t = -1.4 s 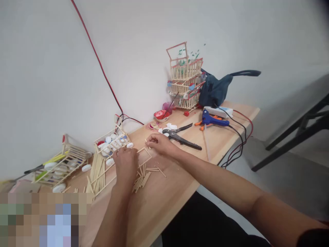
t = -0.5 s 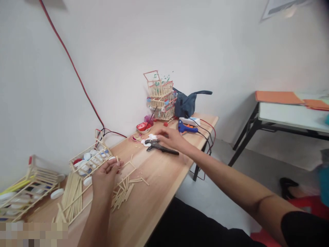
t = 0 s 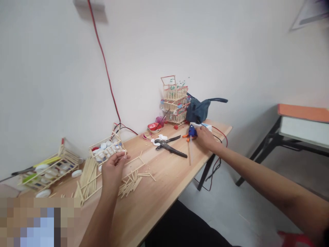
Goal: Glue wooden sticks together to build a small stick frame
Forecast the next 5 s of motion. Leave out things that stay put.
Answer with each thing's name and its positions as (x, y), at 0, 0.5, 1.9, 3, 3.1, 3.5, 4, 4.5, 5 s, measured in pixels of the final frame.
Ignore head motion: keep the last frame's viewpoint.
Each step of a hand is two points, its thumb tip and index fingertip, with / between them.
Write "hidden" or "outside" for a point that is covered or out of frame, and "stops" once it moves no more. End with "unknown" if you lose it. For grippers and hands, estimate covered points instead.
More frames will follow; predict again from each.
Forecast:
blue hot glue gun: (192, 131) (170, 121) (136, 145) stops
short wooden stick: (126, 154) (123, 156) (117, 157) (117, 156) (117, 157) (117, 157) (117, 156) (117, 156) (120, 156)
left hand: (128, 154)/(126, 153) (127, 156)/(126, 156) (118, 158)/(118, 158) (117, 158)/(118, 158) (118, 158)/(118, 158) (118, 158)/(118, 158) (118, 158)/(118, 158) (118, 158)/(118, 158) (121, 158)/(121, 158)
right hand: (200, 135)/(197, 133) (169, 127)/(170, 129) (136, 152)/(143, 157) (135, 152)/(140, 156) (135, 153)/(141, 156) (136, 153)/(140, 157) (136, 152)/(142, 156) (136, 152)/(142, 157) (136, 153)/(139, 158)

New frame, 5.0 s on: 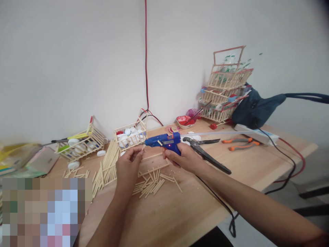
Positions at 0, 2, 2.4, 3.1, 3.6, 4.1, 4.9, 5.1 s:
blue hot glue gun: (167, 141) hidden (241, 145) stops
short wooden stick: (143, 148) (154, 152) (156, 152) (157, 150) (163, 148) (162, 155) (158, 151) (159, 150)
left hand: (144, 151)/(144, 150) (158, 156)/(149, 154) (161, 158)/(151, 157) (158, 159)/(152, 157) (151, 159)/(153, 155) (151, 157)/(152, 160) (145, 155)/(147, 157) (145, 156)/(147, 157)

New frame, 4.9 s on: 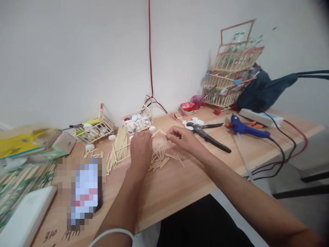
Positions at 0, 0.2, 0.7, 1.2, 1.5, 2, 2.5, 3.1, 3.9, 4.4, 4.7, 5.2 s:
right hand: (168, 136)/(168, 138) (169, 135)/(169, 137) (169, 136)/(170, 139) (171, 134)/(171, 136) (170, 135)/(169, 135) (170, 135)/(170, 135) (169, 136)/(169, 136) (170, 137)/(170, 136) (171, 135)/(170, 137) (169, 135)/(169, 136) (168, 136)/(168, 135) (170, 129)/(169, 130)

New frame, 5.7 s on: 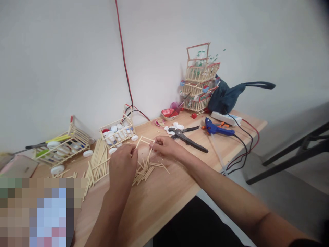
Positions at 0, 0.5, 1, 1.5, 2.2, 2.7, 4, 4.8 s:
left hand: (135, 149)/(138, 149) (135, 149)/(138, 149) (135, 150)/(137, 149) (135, 150)/(137, 149) (138, 147)/(133, 148) (136, 146)/(132, 153) (133, 141)/(132, 140) (135, 144)/(132, 139)
right hand: (150, 146)/(152, 149) (151, 145)/(152, 149) (150, 146)/(152, 147) (150, 146)/(152, 149) (145, 149)/(149, 152) (144, 150)/(148, 152) (148, 142)/(151, 145) (146, 144)/(149, 147)

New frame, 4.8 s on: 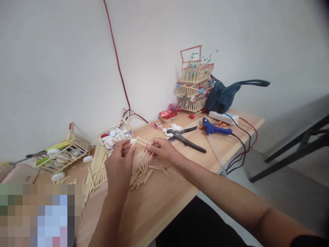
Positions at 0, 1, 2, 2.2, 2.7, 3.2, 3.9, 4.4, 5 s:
blue hot glue gun: (210, 128) (210, 128) (210, 128) (210, 128) (209, 127) (213, 125) (166, 149) (165, 156) (164, 156)
short wooden stick: (142, 143) (140, 147) (137, 145) (137, 147) (139, 147) (138, 148) (141, 150) stops
left hand: (133, 148)/(130, 143) (133, 149)/(131, 151) (128, 147)/(129, 148) (127, 147)/(128, 148) (130, 149)/(131, 149) (130, 149)/(132, 148) (134, 150)/(135, 151) stops
right hand: (144, 147)/(148, 150) (142, 151)/(146, 153) (148, 145)/(147, 146) (157, 141)/(154, 139) (213, 131)/(211, 126) (216, 129)/(217, 123) (167, 156)/(169, 162) (165, 163)/(160, 157) (165, 163)/(162, 159)

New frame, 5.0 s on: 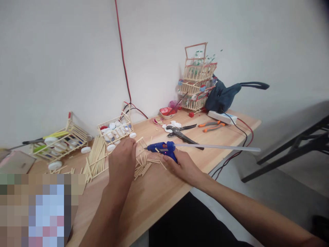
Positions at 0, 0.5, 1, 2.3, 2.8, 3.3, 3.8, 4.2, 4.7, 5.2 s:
blue hot glue gun: (164, 149) (164, 149) (164, 148) (199, 127) (206, 129) (210, 127) stops
rectangular wooden stick frame: (136, 151) (135, 150) (135, 150) (133, 147) (133, 145) (133, 146) (130, 147) (134, 145) stops
short wooden stick: (142, 145) (141, 144) (142, 144) (139, 141) (141, 138) (139, 139) (136, 138) (138, 135) stops
left hand: (134, 144)/(136, 146) (135, 143)/(136, 145) (134, 143)/(136, 144) (131, 141)/(132, 141) (131, 138)/(131, 139) (128, 138)/(129, 138) (127, 138)/(126, 137) (133, 140)/(132, 139) (138, 140)/(136, 139) (138, 140)/(136, 136)
right hand: (165, 156)/(161, 152) (164, 156)/(162, 154) (164, 156)/(161, 154) (202, 133)/(199, 128) (210, 135)/(206, 127) (151, 153)/(147, 156) (134, 150)/(135, 157) (137, 145)/(139, 153) (140, 149)/(140, 155) (140, 148)/(141, 154)

